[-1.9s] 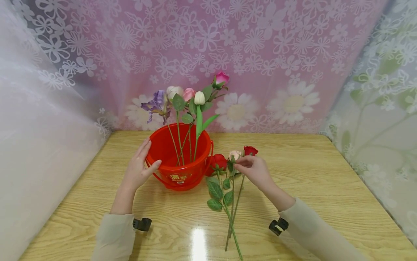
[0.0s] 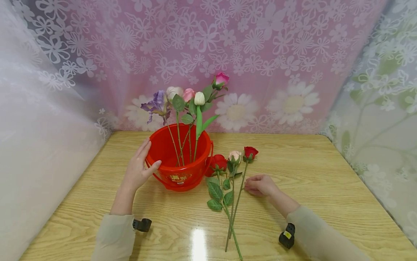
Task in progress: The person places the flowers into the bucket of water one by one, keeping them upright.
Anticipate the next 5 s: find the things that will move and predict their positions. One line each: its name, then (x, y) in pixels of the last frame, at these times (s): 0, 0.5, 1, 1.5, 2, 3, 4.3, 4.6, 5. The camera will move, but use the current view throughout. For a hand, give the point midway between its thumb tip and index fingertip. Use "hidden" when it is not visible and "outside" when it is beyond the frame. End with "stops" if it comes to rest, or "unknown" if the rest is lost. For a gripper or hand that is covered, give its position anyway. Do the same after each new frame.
dark red rosebud with bare stem: (241, 188) (241, 188) (240, 190) (241, 190) (244, 185) (251, 168) (251, 126) (250, 112) (239, 110)
right hand: (250, 181) (247, 181) (245, 181) (246, 181) (249, 176) (256, 162) (255, 123) (252, 113) (239, 112)

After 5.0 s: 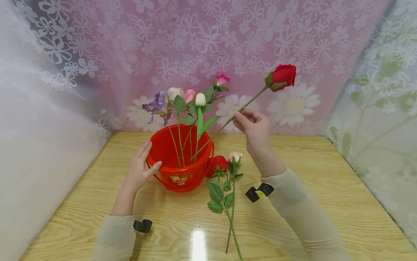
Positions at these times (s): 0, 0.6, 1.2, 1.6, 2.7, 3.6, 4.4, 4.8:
dark red rosebud with bare stem: (240, 111) (214, 127) (200, 132) (193, 137) (178, 134) stops
right hand: (240, 113) (215, 130) (202, 138) (196, 143) (198, 145) (223, 158) (236, 173) (240, 185)

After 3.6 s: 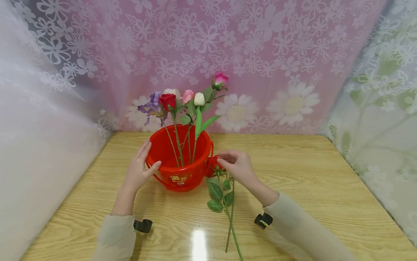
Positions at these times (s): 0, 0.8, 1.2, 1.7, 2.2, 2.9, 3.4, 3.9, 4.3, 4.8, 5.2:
peach rose: (233, 198) (233, 198) (233, 198) (233, 198) (233, 198) (233, 197) (240, 188) (243, 171) (246, 155) (245, 132) (245, 110)
right hand: (222, 157) (235, 173) (239, 184) (240, 190) (237, 190) (237, 191) (244, 185) (247, 174) (248, 163) (245, 143) (242, 122)

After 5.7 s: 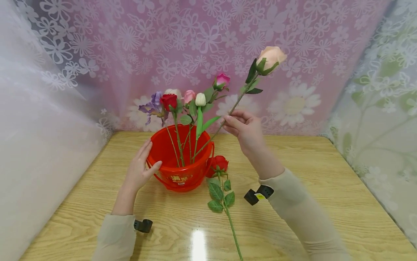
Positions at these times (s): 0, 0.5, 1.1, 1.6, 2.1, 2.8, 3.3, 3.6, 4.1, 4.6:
peach rose: (235, 106) (206, 118) (193, 127) (189, 133) (186, 132) stops
right hand: (231, 116) (206, 134) (196, 145) (194, 146) (202, 150) (221, 162) (229, 177) (232, 188) (232, 202) (231, 207)

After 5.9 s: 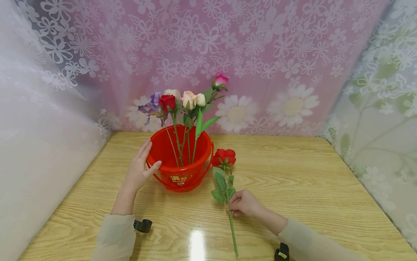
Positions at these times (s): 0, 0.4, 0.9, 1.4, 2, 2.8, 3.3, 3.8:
large open red rose with leaves: (227, 199) (233, 188) (237, 164) (232, 127) (211, 94) (183, 123) (180, 132) (179, 140)
right hand: (232, 206) (237, 194) (240, 175) (232, 147) (208, 118) (188, 142) (187, 149) (187, 149)

